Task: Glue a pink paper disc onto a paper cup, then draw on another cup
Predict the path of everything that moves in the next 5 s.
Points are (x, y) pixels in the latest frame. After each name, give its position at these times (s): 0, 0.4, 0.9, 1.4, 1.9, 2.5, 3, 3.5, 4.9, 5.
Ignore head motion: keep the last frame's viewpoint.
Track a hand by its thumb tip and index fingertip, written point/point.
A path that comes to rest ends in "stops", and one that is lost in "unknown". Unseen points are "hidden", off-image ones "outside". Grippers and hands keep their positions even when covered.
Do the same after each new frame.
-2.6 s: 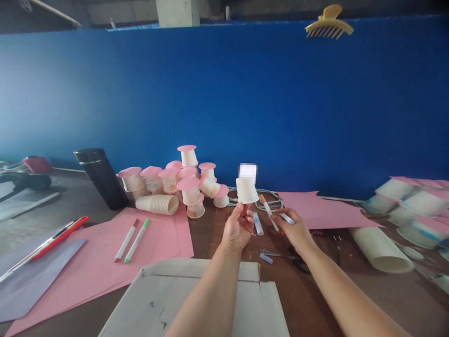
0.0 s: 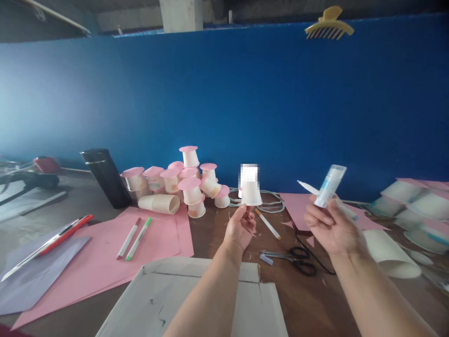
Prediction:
white paper cup: (251, 194) (247, 192) (249, 192) (249, 193) (250, 193) (253, 207) (247, 212) (246, 206) stops
white and blue glue stick: (330, 186) (289, 196) (309, 194) (313, 195) (293, 197) (280, 203) (272, 205) (264, 216) stops
white marker with light blue end: (328, 200) (302, 209) (313, 206) (313, 206) (304, 209) (294, 217) (290, 220) (280, 221) (285, 218) (284, 218)
left hand: (245, 205)/(248, 205) (242, 204)/(245, 203) (244, 204)/(246, 204) (245, 205)/(246, 204) (245, 205)/(247, 206) (252, 213)/(253, 216) (242, 206)/(238, 201) (256, 206)/(256, 205) (258, 206)/(257, 207) (254, 204)/(253, 212)
right hand: (326, 199)/(323, 197) (291, 207)/(294, 205) (304, 207)/(306, 203) (308, 208)/(308, 203) (294, 207)/(295, 204) (282, 213)/(283, 207) (274, 217)/(277, 210) (269, 224)/(268, 215) (273, 220)/(272, 213) (273, 221)/(272, 214)

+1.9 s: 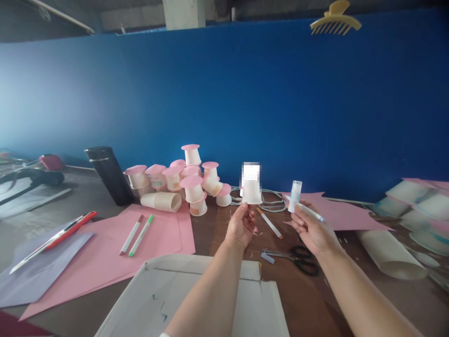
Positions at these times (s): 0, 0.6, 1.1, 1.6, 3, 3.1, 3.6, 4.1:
white paper cup: (252, 192) (255, 206) (248, 211) (248, 205) (248, 205) (248, 205) (246, 207) (246, 207)
white and blue glue stick: (295, 197) (282, 203) (274, 204) (266, 215) (269, 214) (268, 214) (276, 208) (279, 206)
white marker with light blue end: (307, 209) (296, 216) (292, 219) (282, 221) (287, 218) (286, 218) (294, 215) (297, 215)
left hand: (247, 204)/(248, 205) (253, 212)/(254, 215) (244, 205)/(239, 200) (257, 205)/(257, 204) (259, 205)/(259, 206) (256, 203)/(255, 211) (276, 234)/(270, 233) (266, 213)/(268, 210)
right hand: (296, 207)/(297, 204) (284, 212)/(284, 207) (276, 216)/(279, 210) (270, 223)/(270, 214) (275, 220)/(274, 213) (275, 220)/(274, 213) (282, 213)/(282, 209) (286, 214)/(285, 208)

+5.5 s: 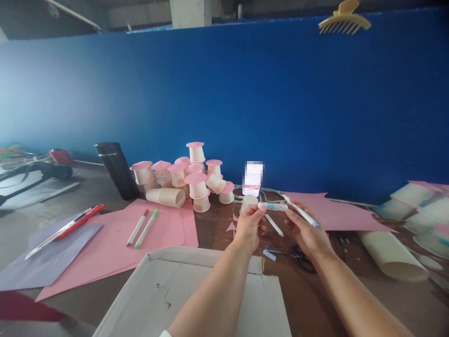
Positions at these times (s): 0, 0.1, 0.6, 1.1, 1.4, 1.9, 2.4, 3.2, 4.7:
white and blue glue stick: (273, 207) (273, 207) (272, 207) (273, 209) (272, 210) (272, 208) (272, 207) (272, 208) (283, 213)
left hand: (267, 205)/(264, 208) (267, 205)/(265, 206) (268, 206)/(266, 208) (269, 208)/(267, 210) (270, 208)/(268, 209) (268, 207)/(266, 208) (269, 206)/(267, 207) (269, 206)/(267, 207) (267, 224)/(264, 218)
right hand: (288, 211)/(291, 200) (288, 211)/(290, 201) (287, 212)/(290, 202) (288, 212)/(289, 206) (288, 211)/(288, 205) (286, 212)/(288, 203) (287, 212)/(289, 203) (287, 212)/(288, 206) (297, 209)/(297, 204)

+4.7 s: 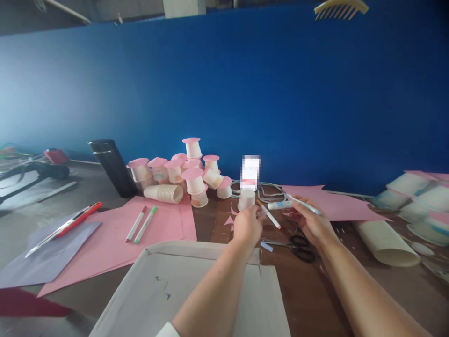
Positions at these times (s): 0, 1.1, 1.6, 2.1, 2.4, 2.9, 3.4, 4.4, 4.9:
white paper cup: (247, 199) (247, 199) (247, 199) (247, 199) (247, 199) (247, 201) (248, 200) (268, 199) (289, 187)
white and blue glue stick: (279, 205) (274, 209) (275, 212) (274, 212) (288, 196) (283, 205) (284, 218) stops
white marker with light blue end: (303, 204) (303, 206) (305, 206) (303, 207) (319, 202) (307, 207) (300, 205) (296, 209) (316, 206)
white marker with orange cap: (269, 214) (269, 214) (269, 214) (269, 214) (269, 214) (269, 214) (269, 214) (269, 214) (264, 206)
left hand: (264, 216)/(261, 211) (267, 217)/(266, 209) (269, 218)/(270, 213) (271, 218)/(272, 215) (256, 201)/(255, 200) (243, 213)/(234, 196) (251, 212)/(235, 192) (273, 206)/(263, 191) (281, 228)/(281, 223)
right hand: (294, 201)/(293, 197) (291, 205)/(290, 197) (290, 208)/(290, 200) (289, 209)/(289, 202) (305, 198)/(310, 193) (293, 205)/(297, 202) (290, 206)/(290, 199) (282, 200)/(283, 201) (300, 195)/(306, 194)

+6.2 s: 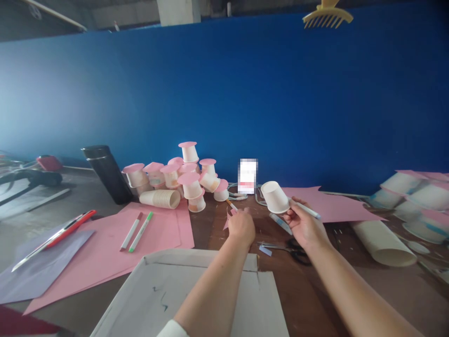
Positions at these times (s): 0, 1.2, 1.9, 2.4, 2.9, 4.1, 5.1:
white paper cup: (275, 197) (265, 193) (280, 202) (272, 201) (276, 204) (257, 205) (257, 204)
white marker with light blue end: (306, 209) (291, 210) (304, 210) (297, 208) (299, 209) (290, 218) (286, 221)
left hand: (248, 222)/(247, 215) (262, 205)/(262, 205) (274, 220)/(280, 213) (257, 202)/(257, 205) (265, 205)/(269, 207) (259, 205)/(257, 199) (259, 205)/(258, 201)
right hand: (290, 200)/(294, 199) (278, 205)/(283, 202) (292, 198)/(293, 197) (287, 202)/(287, 196) (288, 202)/(285, 196) (274, 212)/(277, 203) (273, 215)/(274, 209)

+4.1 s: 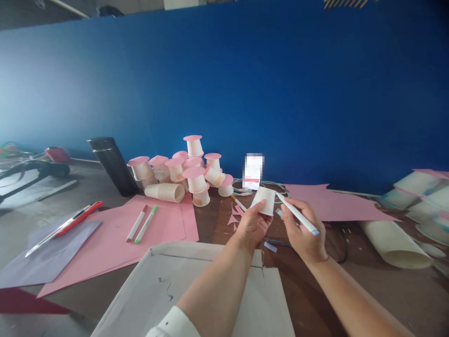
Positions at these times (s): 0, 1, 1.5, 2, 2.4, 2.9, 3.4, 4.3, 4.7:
white paper cup: (263, 201) (263, 200) (262, 199) (265, 197) (268, 192) (269, 192) (292, 205) (264, 194) (264, 194)
white marker with light blue end: (298, 215) (295, 218) (296, 219) (297, 218) (305, 212) (300, 212) (318, 206) (297, 212) (294, 215)
left hand: (266, 201)/(263, 195) (266, 201)/(264, 197) (267, 201)/(264, 194) (251, 193)/(264, 190) (264, 199)/(265, 193) (270, 202)/(268, 195) (297, 224)/(301, 215) (257, 200)/(258, 200) (258, 201)/(259, 201)
right hand: (282, 209)/(285, 199) (280, 212)/(282, 205) (282, 212)/(284, 204) (283, 212)/(284, 203) (290, 206)/(290, 198) (288, 208)/(287, 196) (310, 200)/(309, 195) (287, 209)/(288, 192) (282, 210)/(282, 205)

